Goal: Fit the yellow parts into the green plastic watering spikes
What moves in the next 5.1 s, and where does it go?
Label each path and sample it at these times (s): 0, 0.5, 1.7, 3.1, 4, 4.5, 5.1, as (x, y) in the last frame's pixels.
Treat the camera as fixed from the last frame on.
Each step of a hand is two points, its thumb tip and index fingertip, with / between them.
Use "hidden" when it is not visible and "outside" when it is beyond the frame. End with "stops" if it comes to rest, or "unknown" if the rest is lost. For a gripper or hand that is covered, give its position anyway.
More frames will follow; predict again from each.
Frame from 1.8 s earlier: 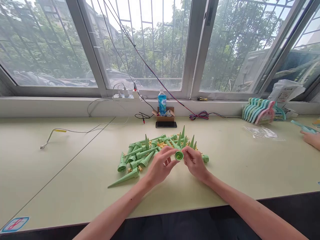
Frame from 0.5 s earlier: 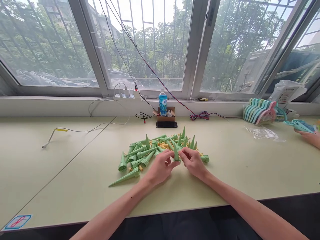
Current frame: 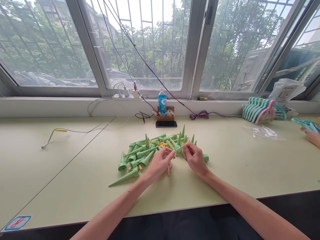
green plastic watering spike: (179, 150) (178, 157) (178, 149) (176, 153) (180, 156) (179, 154) (179, 159)
left hand: (177, 152)/(175, 156) (178, 153)/(177, 165) (176, 151)/(174, 155) (177, 156)/(174, 161) (173, 159)/(180, 155) (175, 149)/(177, 160) (179, 152)/(175, 162)
right hand: (183, 146)/(184, 153) (180, 151)/(182, 158) (184, 146)/(184, 153) (179, 152)/(181, 157) (179, 150)/(182, 157) (182, 148)/(183, 154) (180, 151)/(182, 156)

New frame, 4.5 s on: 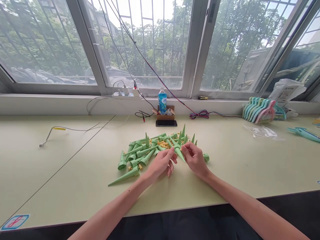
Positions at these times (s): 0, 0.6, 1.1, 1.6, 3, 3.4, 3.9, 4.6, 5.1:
green plastic watering spike: (179, 153) (179, 158) (178, 156) (180, 155) (174, 148) (174, 151) (174, 152) (173, 153) (171, 153)
left hand: (176, 148)/(177, 160) (179, 151)/(175, 161) (180, 157)/(177, 159) (174, 157)/(180, 153) (176, 154)/(178, 155) (176, 150)/(180, 152) (177, 151)/(175, 158) (176, 148)/(174, 158) (175, 149)/(172, 156)
right hand: (182, 147)/(184, 153) (181, 150)/(182, 155) (181, 149)/(184, 157) (181, 149)/(184, 157) (177, 156)/(179, 159) (175, 159)/(179, 161) (177, 159)/(180, 166) (176, 158)/(181, 165) (176, 158)/(178, 161)

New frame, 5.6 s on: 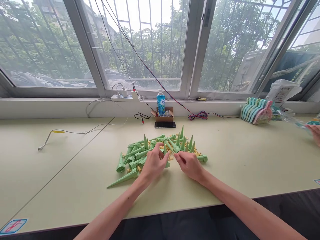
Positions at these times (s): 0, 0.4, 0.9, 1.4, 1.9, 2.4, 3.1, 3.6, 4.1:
left hand: (169, 153)/(166, 147) (165, 155)/(164, 152) (162, 159)/(162, 154) (165, 158)/(163, 153) (166, 150)/(165, 153) (162, 148)/(163, 150) (162, 149)/(162, 151) (163, 150)/(163, 151) (162, 143)/(161, 152)
right hand: (176, 155)/(182, 164) (176, 155)/(183, 164) (175, 155)/(183, 164) (175, 156)/(183, 164) (175, 156)/(182, 165) (167, 148)/(166, 150) (172, 154)/(166, 153) (171, 156)/(167, 156) (167, 151)/(166, 152)

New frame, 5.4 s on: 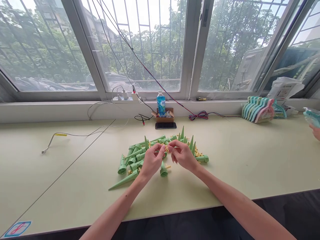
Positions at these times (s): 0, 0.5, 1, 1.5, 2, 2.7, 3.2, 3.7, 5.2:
green plastic watering spike: (163, 169) (163, 169) (163, 169) (163, 169) (164, 169) (161, 157) (163, 154) (163, 155) (157, 147)
small yellow valve part: (166, 147) (167, 146) (171, 143) stops
left hand: (167, 146)/(166, 153) (166, 146)/(166, 152) (164, 148)/(163, 154) (164, 159)/(164, 158) (163, 160)/(163, 157) (165, 152)/(165, 149) (166, 154)/(163, 159) (169, 156)/(167, 158) (164, 145)/(162, 149)

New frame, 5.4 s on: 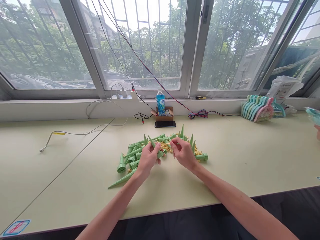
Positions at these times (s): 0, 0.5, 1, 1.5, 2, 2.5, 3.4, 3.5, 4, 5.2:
small yellow valve part: (170, 141) (169, 141) (168, 143) (167, 145) (166, 147) (164, 148) (165, 149) stops
right hand: (171, 143)/(171, 147) (170, 143)/(170, 146) (169, 144)/(169, 147) (168, 146)/(168, 148) (167, 148)/(167, 150) (165, 150)/(166, 152) (165, 153)/(164, 151) (165, 153)/(164, 151) (165, 152)/(165, 153) (164, 154)/(165, 154)

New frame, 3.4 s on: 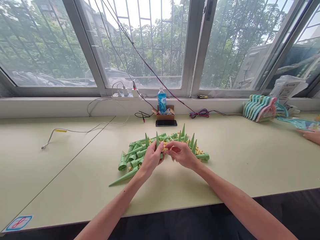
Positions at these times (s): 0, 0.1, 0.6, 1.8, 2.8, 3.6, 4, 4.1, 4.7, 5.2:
right hand: (166, 152)/(165, 150) (166, 151)/(165, 150) (165, 151)/(166, 152) (165, 153)/(166, 153) (167, 148)/(172, 157) (165, 151)/(168, 156) (166, 149)/(172, 158) (166, 150)/(170, 156) (165, 154)/(167, 153) (165, 153)/(168, 155)

